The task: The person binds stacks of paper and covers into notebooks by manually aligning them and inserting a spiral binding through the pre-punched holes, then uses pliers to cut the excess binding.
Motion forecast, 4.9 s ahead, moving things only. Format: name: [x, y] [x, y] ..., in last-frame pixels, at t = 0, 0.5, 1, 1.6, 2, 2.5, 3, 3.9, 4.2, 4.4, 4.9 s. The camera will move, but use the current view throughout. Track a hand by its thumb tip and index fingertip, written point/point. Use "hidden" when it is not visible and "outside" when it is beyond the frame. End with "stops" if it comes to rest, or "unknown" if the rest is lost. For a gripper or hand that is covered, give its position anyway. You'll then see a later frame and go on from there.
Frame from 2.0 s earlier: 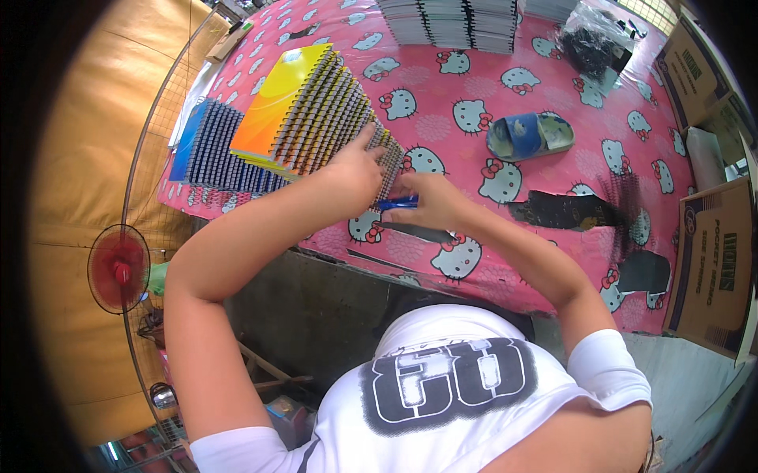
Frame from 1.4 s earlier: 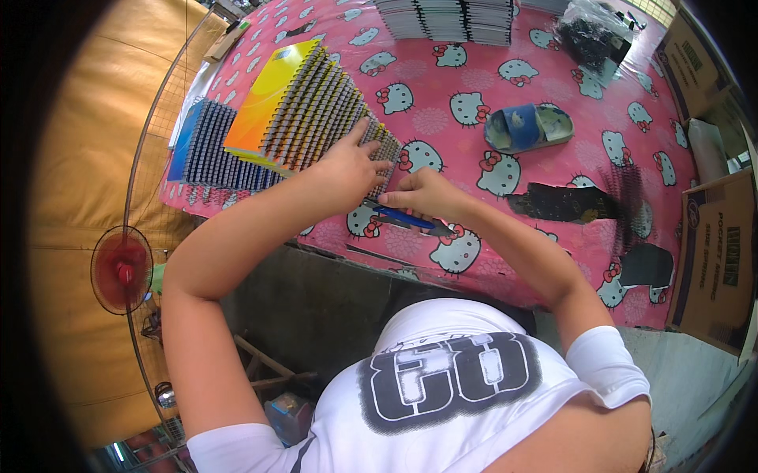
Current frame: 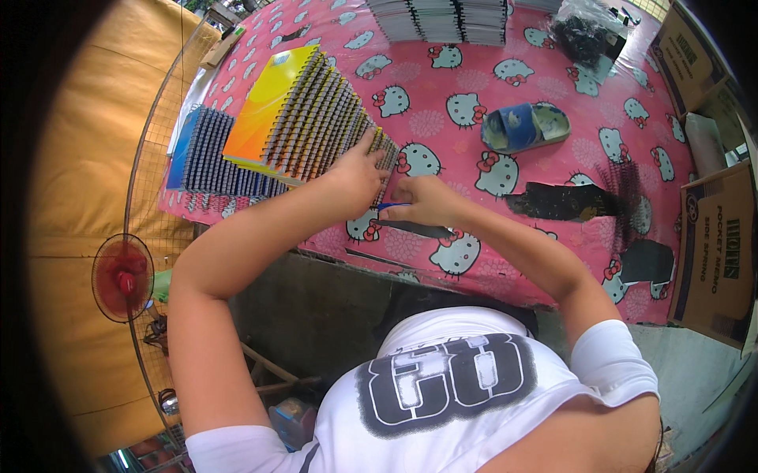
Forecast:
right hand: [386, 220]/[399, 202] [394, 218]/[404, 201] [401, 218]/[401, 192] [396, 218]/[402, 194] [393, 220]/[404, 202] [397, 216]/[408, 204] [408, 219]/[408, 189] [408, 221]/[410, 192] [403, 222]/[406, 196] [396, 221]/[404, 202] [404, 221]/[407, 194]

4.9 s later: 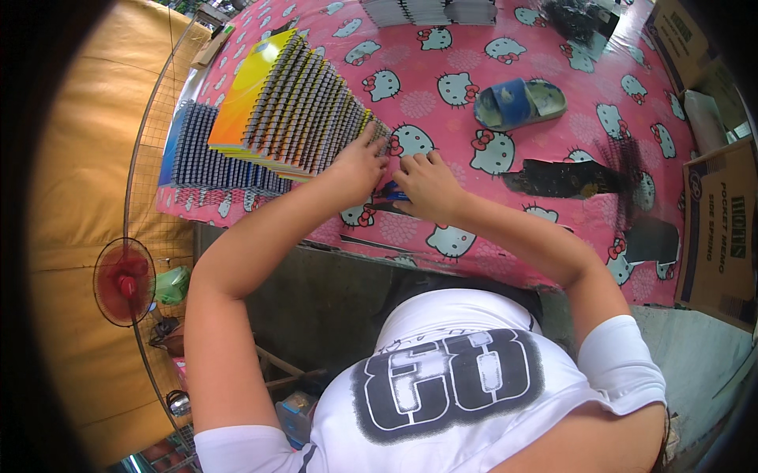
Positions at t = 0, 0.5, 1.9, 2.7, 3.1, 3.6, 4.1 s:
stack of yellow spiral notebooks: [294, 106] [296, 111] [315, 39] outside outside outside outside
blue-handled pliers: [390, 193] [396, 200] [466, 198] stops
three-stack block of red, green and purple notebooks: [430, 12] [430, 12] [430, 12] [430, 12] [430, 12] [430, 12] outside
left hand: [361, 187]/[378, 169] [367, 188]/[376, 170] [365, 105]/[337, 97] [348, 33]/[331, 29] [344, 21]/[330, 14] [351, 19]/[324, 12] [409, 36]/[384, 21]
right hand: [399, 205]/[401, 177] [386, 197]/[404, 189] [384, 68]/[402, 65] [492, 44]/[518, 28] [490, 44]/[513, 33] [488, 41]/[509, 32] [485, 37]/[494, 19]

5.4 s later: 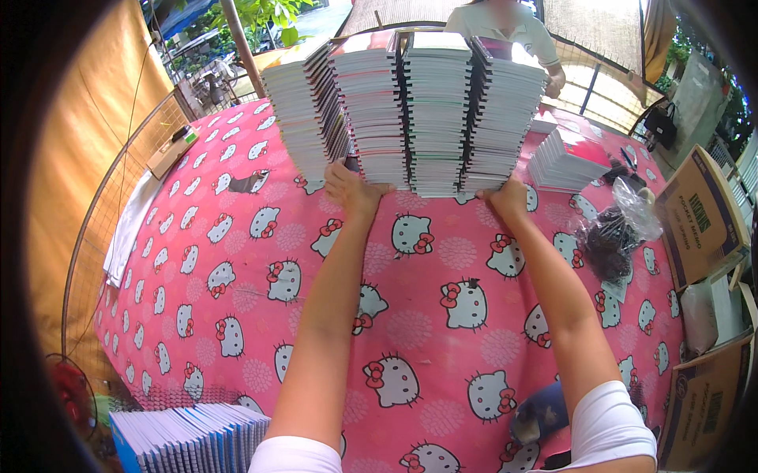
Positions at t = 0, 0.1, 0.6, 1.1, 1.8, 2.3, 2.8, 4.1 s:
stack of yellow spiral notebooks: [304, 111] [304, 111] [315, 105] [324, 106] [314, 116] [328, 118] stops
stack of blue spiral notebooks: [187, 439] [187, 439] [187, 439] [187, 439] [187, 439] [187, 439] [187, 439] [219, 418]
blue-handled pliers: outside outside outside outside outside outside outside [295, 446]
left hand: [388, 186]/[337, 158] [378, 185]/[315, 162] [350, 161]/[307, 152] [362, 168]/[323, 153] [359, 181]/[316, 153] [395, 287]/[377, 262] [396, 466]/[394, 434] [256, 447]/[252, 433]
right hand: [478, 193]/[493, 174] [485, 193]/[502, 175] [485, 193]/[501, 176] [485, 193]/[501, 175] [474, 191]/[497, 172] [480, 260]/[490, 233] [455, 472]/[466, 430] [284, 429]/[291, 423]

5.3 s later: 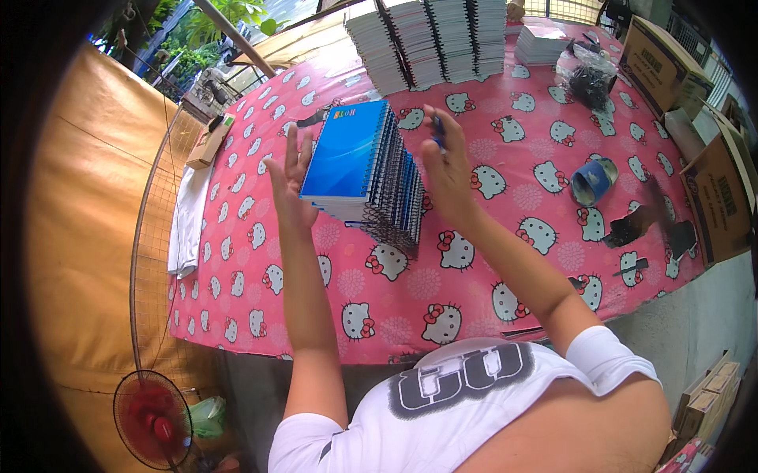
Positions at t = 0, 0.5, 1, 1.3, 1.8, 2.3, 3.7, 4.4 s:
stack of blue spiral notebooks: [365, 171] [350, 176] stops
blue-handled pliers: [438, 130] [364, 110] [405, 184] [399, 187] [412, 187] [410, 192] [427, 203] [416, 210]
left hand: [265, 156]/[298, 127] [271, 147]/[306, 125] [366, 208]/[345, 203] [369, 207]/[353, 206] [360, 207]/[346, 210] [360, 209]/[344, 210] [379, 216]/[357, 211] [382, 219]/[362, 216]
right hand: [419, 140]/[430, 111] [355, 133]/[367, 98] [400, 204]/[394, 161] [397, 210]/[395, 167] [410, 205]/[442, 174] [414, 209]/[446, 181] [421, 217]/[445, 183] [413, 226]/[444, 200]

